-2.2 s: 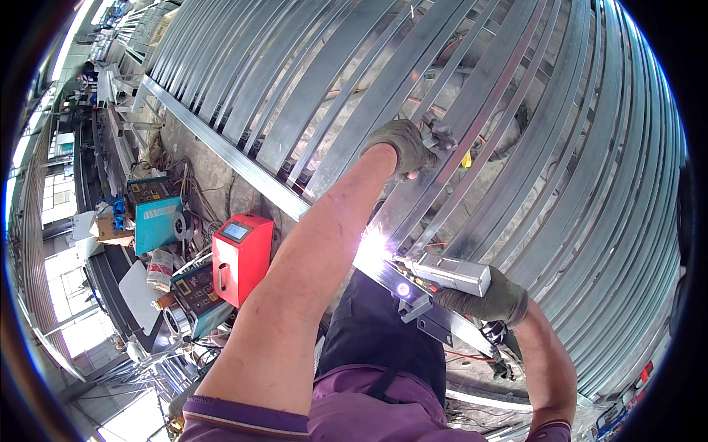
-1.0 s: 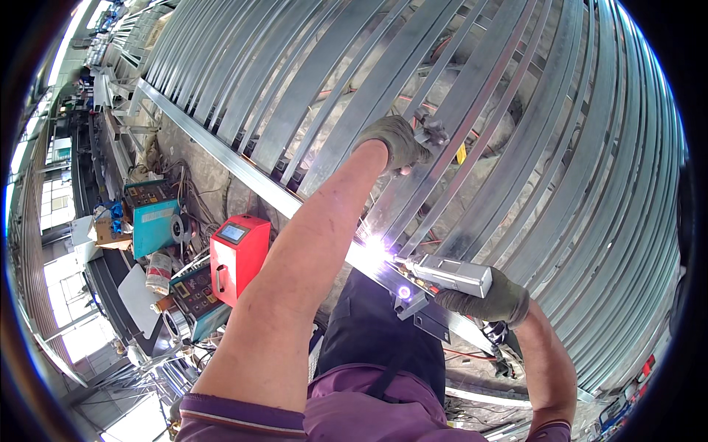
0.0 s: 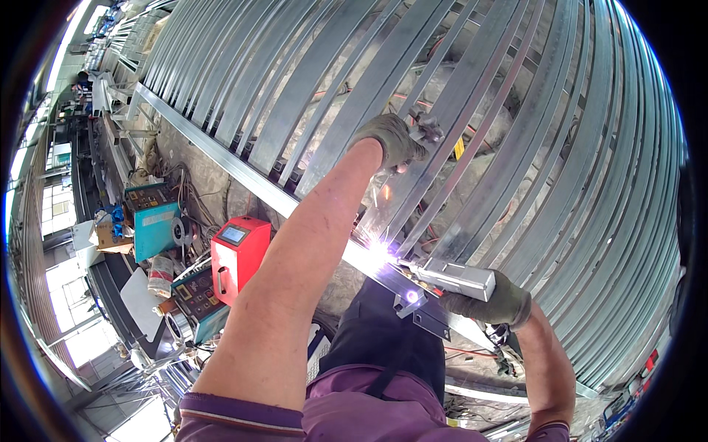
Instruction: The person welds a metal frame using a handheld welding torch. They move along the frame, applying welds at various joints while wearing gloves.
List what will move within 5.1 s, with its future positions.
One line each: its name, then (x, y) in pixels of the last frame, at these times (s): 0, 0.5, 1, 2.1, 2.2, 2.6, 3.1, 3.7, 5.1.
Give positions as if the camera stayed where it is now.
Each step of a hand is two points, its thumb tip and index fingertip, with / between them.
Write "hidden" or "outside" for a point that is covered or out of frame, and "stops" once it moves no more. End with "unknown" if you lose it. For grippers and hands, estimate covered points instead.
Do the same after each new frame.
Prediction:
silver handheld welding torch: (455, 278) (455, 282) (479, 303) (477, 316) (481, 316) (472, 334) (465, 343) (455, 349) (469, 292)
metal-handled claw hammer: (425, 128) (423, 131) (420, 136) (466, 167) (464, 168) (371, 221) (388, 231) (395, 221) (474, 173)
left hand: (421, 158)/(401, 162) (423, 156)/(402, 165) (415, 155)/(400, 151) (462, 184)/(445, 178) (460, 185)/(442, 178) (375, 233)/(376, 237) (391, 238)/(383, 249) (403, 225)/(392, 240) (461, 182)/(457, 173)
right hand: (447, 308)/(442, 284) (446, 312)/(442, 285) (461, 331)/(464, 309) (457, 344)/(463, 318) (461, 346)/(467, 320) (449, 355)/(458, 334) (444, 367)/(452, 348) (434, 373)/(442, 353) (454, 320)/(458, 303)

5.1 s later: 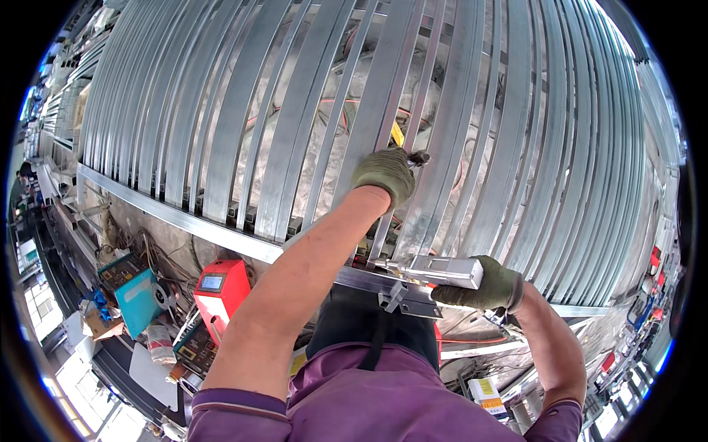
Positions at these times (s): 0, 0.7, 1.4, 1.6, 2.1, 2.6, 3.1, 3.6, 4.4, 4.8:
silver handheld welding torch: (442, 271) (439, 270) (437, 274) (438, 275) (439, 276) (441, 278) (459, 291) (506, 328) (534, 307) (542, 304)
metal-handled claw hammer: (415, 159) (422, 159) (421, 159) (421, 159) (421, 158) (420, 158) (417, 157) (401, 157) (340, 247) (377, 302)
left hand: (405, 172)/(399, 163) (408, 176)/(401, 167) (408, 172)/(402, 162) (410, 173)/(402, 161) (410, 170)/(402, 160) (412, 170)/(401, 162) (406, 170)/(398, 165) (402, 169)/(386, 162) (359, 258)/(352, 245) (391, 306)/(378, 300)
right hand: (437, 300)/(437, 283) (437, 300)/(434, 279) (437, 303)/(435, 283) (437, 304)/(435, 284) (438, 306)/(440, 286) (441, 306)/(440, 285) (454, 321)/(457, 297) (484, 346)/(489, 334) (525, 327)/(529, 310) (536, 323)/(536, 310)

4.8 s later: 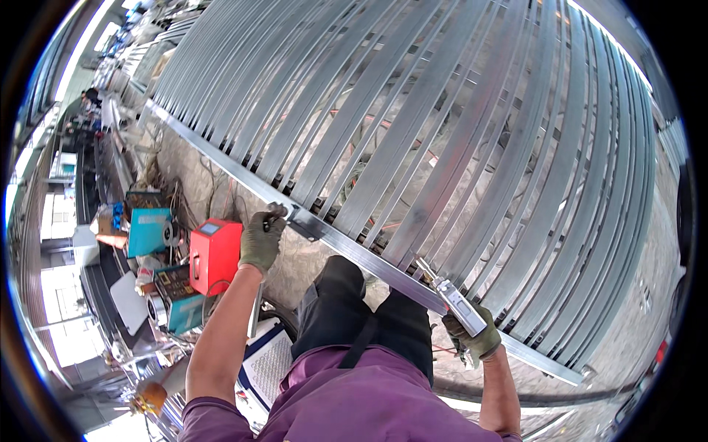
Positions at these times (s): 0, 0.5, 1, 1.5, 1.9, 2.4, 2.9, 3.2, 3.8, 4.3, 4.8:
silver handheld welding torch: (459, 306) (456, 306) (438, 298) (397, 247) (376, 228) (374, 230) (372, 232) (372, 230) (374, 234) (376, 234) (389, 243)
metal-handled claw hammer: (274, 212) (289, 202) (324, 180) (349, 152) (365, 155) stops
left hand: (282, 219)/(279, 216) (298, 204)/(300, 214) (331, 181)/(323, 193) (349, 164)/(344, 164) (362, 165)/(359, 166) (366, 165)/(358, 170) (365, 164)/(361, 170) (368, 162)/(358, 170) stops
right hand: (445, 326)/(450, 311) (444, 328)/(449, 316) (425, 320)/(433, 303) (386, 271)/(389, 256) (363, 246)/(370, 237) (361, 249)/(368, 240) (361, 252)/(370, 243) (359, 249)/(368, 242) (360, 250)/(372, 245) (362, 250)/(374, 246) (376, 260)/(385, 252)

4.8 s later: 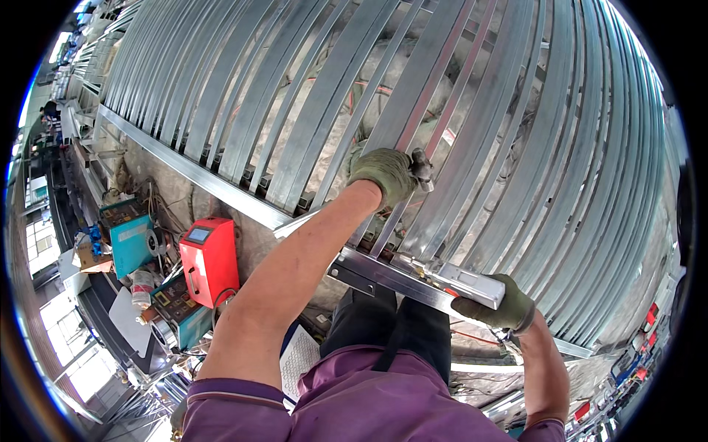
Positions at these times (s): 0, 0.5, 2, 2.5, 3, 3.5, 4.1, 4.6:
silver handheld welding torch: (467, 285) (501, 289) (463, 277) (463, 278) (464, 279) stops
left hand: (419, 178)/(401, 179) (418, 189)/(413, 181) (426, 192)/(415, 180) (428, 187)/(416, 179) (428, 189)/(418, 182) (433, 190)/(424, 183) (429, 188)/(420, 180) (428, 187)/(417, 182)
right hand: (458, 311)/(460, 293) (488, 316)/(488, 296) (461, 305)/(452, 283) (460, 306)/(454, 285) (460, 306)/(455, 288) (462, 308)/(455, 286) stops

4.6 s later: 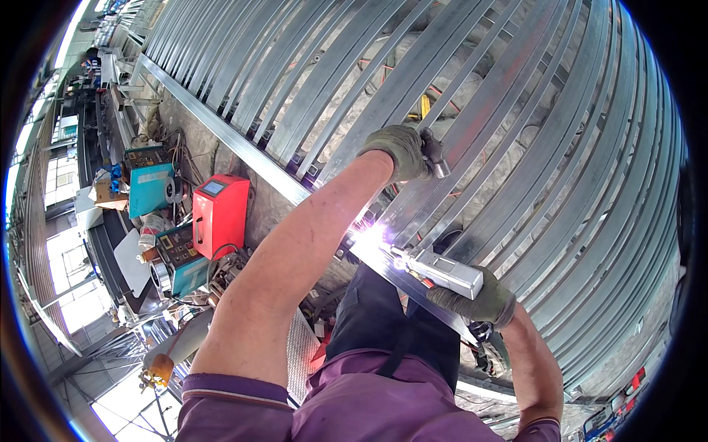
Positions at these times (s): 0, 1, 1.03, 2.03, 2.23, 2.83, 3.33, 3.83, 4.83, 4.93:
silver handheld welding torch: (446, 272) (449, 275) (449, 275) (451, 278) (452, 278) (453, 279) (454, 281) stops
right hand: (435, 302)/(434, 277) (438, 304)/(436, 280) (439, 304)/(437, 280) (441, 306)/(439, 284) (442, 306)/(441, 284) (443, 308)/(442, 286) (444, 309)/(443, 286) stops

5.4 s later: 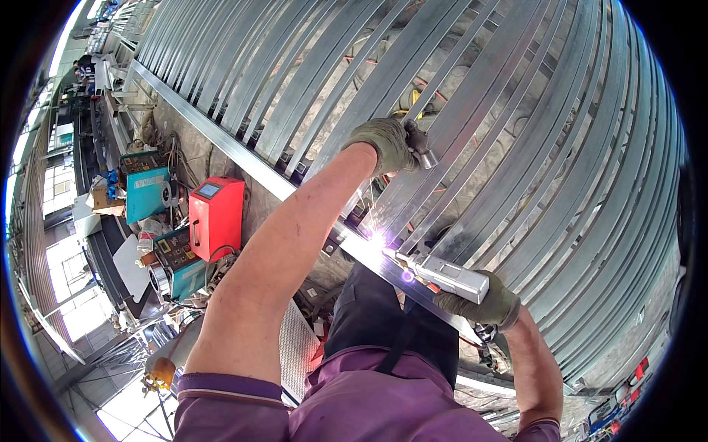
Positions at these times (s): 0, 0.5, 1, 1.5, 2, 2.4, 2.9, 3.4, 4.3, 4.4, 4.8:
silver handheld welding torch: (451, 277) (452, 279) (452, 280) (455, 284) (455, 285) (457, 287) (458, 288) (466, 298) (479, 300) (479, 300) (467, 293)
metal-handled claw hammer: (418, 144) (418, 144) (418, 143) (418, 142) (418, 142) (418, 142) (416, 142) (417, 143) (461, 177) stops
left hand: (406, 169)/(401, 157) (414, 169)/(401, 160) (416, 168)/(405, 159) (410, 167)/(405, 152) (419, 167)/(408, 154) (411, 169)/(399, 158) (411, 166)/(398, 159) (417, 167)/(396, 155) (458, 193)/(450, 188) (464, 188)/(458, 188) (452, 190)/(441, 183)
right hand: (443, 306)/(441, 284) (444, 308)/(442, 284) (443, 308)/(442, 284) (444, 311)/(444, 286) (444, 313)/(446, 290) (446, 313)/(446, 291) (446, 315)/(448, 295) (453, 325)/(456, 306) (465, 328)/(467, 306) (464, 328)/(467, 308) (457, 322)/(457, 299)

